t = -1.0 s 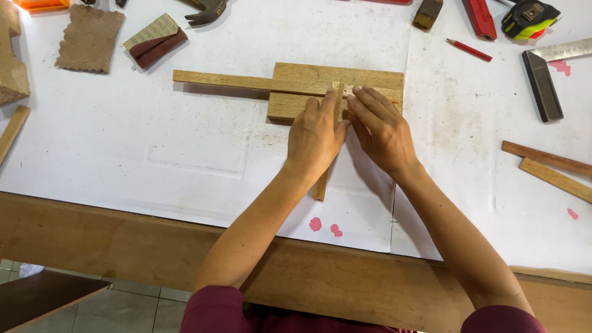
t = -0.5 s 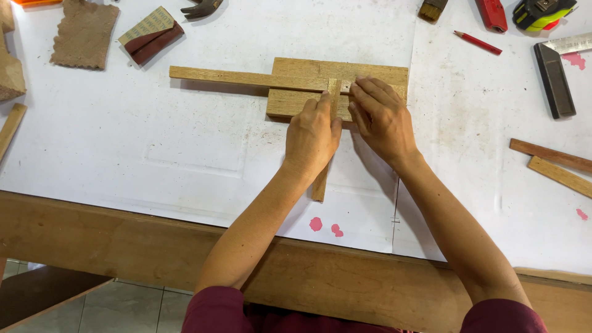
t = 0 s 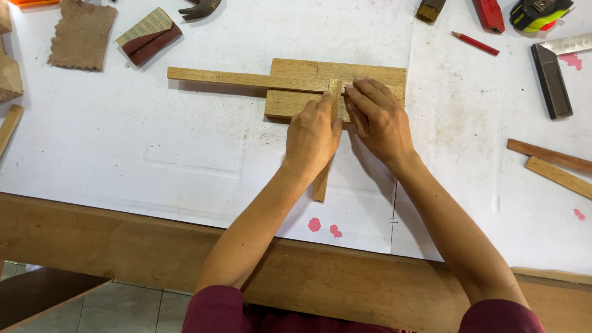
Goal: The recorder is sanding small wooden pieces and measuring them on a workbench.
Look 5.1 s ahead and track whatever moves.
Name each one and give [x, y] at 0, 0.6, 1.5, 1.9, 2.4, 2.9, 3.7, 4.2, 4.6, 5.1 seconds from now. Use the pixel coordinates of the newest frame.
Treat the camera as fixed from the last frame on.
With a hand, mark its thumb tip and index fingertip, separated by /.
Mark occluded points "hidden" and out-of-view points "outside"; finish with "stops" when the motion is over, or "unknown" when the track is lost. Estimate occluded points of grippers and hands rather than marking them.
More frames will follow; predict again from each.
claw hammer with wooden handle: [199, 6] [199, 6] [199, 6] [199, 6] [199, 6] [199, 6] [199, 6] [199, 6] [199, 6] outside
small metal nail: hidden hidden hidden hidden outside outside outside [276, 14] outside outside
left hand: [339, 121]/[326, 94] [349, 87]/[341, 61] outside outside outside outside outside [275, 19]/[270, 18] [198, 2]/outside outside
right hand: [348, 104]/[349, 87] [358, 82]/[358, 58] outside outside outside outside outside [283, 13]/[279, 5] outside outside

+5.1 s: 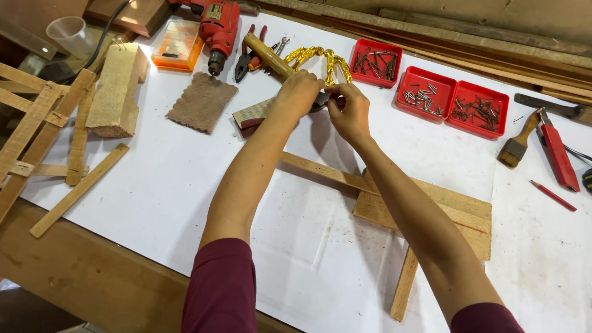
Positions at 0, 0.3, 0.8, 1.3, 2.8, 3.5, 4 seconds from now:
claw hammer with wooden handle: [286, 72] [287, 75] [304, 117] [390, 225] [409, 222] stops
small metal nail: [327, 95] [332, 97] [389, 115] [481, 203] [450, 219] stops
left hand: [312, 90]/[319, 87] [313, 92]/[317, 90] [347, 122]/[356, 100] [433, 203]/[424, 198] [444, 215]/[435, 206] [442, 214]/[432, 212] [440, 216]/[430, 217]
right hand: [331, 97]/[328, 90] [334, 99]/[330, 91] [392, 119]/[390, 107] [487, 206]/[487, 201] [456, 223]/[464, 216] [453, 225]/[468, 218] [450, 218]/[477, 214]

